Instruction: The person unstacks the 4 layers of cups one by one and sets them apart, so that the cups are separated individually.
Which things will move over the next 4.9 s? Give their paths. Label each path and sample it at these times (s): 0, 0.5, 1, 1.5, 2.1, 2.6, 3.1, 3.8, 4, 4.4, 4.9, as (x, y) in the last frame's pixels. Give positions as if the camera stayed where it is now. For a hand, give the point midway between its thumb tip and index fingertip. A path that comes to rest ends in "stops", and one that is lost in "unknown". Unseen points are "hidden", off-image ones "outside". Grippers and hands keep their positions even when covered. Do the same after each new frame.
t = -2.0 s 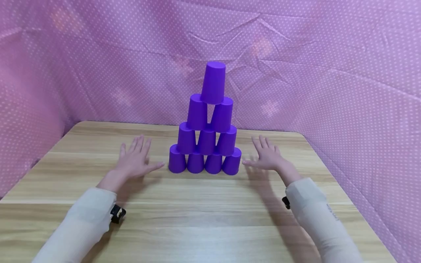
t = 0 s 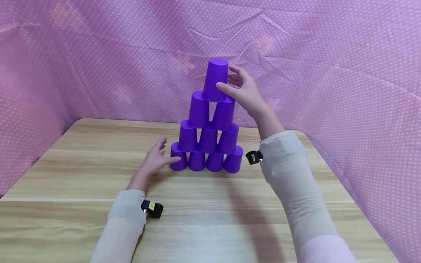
purple plastic cup: (216, 80) (215, 79) (214, 80) (216, 75) (242, 65) (270, 74) (275, 99) (276, 130) (275, 133) (274, 137) (273, 138)
left hand: (170, 147) (175, 150) stops
right hand: (220, 76) (214, 72) (211, 74) (214, 69) (240, 58) (268, 68) (274, 95) (274, 125) (274, 129) (273, 133) (273, 134)

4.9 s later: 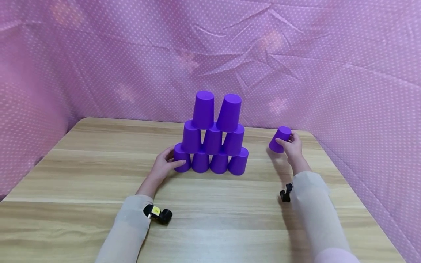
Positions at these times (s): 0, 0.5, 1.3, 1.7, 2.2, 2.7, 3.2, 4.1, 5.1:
right hand: (280, 135) (281, 135) (280, 137) (278, 137) (278, 136) (284, 130) (286, 121) (277, 103) (241, 102)

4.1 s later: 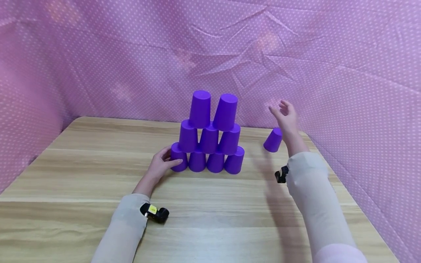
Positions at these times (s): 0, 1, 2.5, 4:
purple plastic cup: (226, 113) (226, 113) (236, 107) (289, 136)
right hand: (272, 103) (237, 102) (236, 101) (288, 131)

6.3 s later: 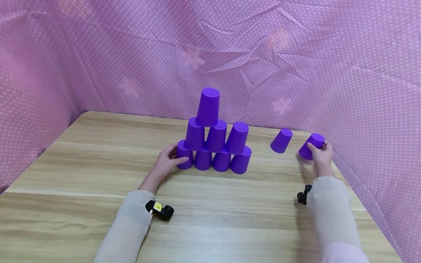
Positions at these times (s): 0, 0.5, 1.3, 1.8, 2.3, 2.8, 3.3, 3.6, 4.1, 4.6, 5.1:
purple plastic cup: (311, 147) (314, 152) (310, 151) (309, 151) (315, 154) (322, 155) stops
right hand: (312, 141) (311, 142) (307, 144) (307, 144) (313, 143) (314, 134) (313, 125) (309, 118) (299, 102) (281, 96) (265, 94)

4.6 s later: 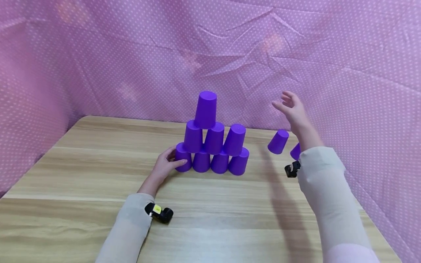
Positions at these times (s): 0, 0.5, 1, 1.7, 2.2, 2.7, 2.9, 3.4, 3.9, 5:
purple plastic cup: (205, 110) (205, 110) (205, 110) (205, 110) (205, 110) (206, 111) (206, 110) (215, 100) (236, 96) (254, 123)
right hand: (275, 97) (260, 95) (243, 95) (217, 99) (207, 103) (205, 102) (205, 101) (216, 92) (238, 89) (252, 117)

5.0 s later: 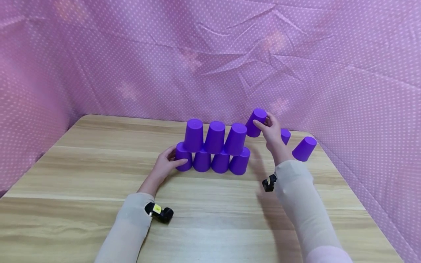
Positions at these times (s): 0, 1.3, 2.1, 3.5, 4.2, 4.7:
purple plastic cup: (256, 123) (256, 136) stops
right hand: (254, 117) (256, 128) (255, 130) (260, 117) (260, 113) (254, 116)

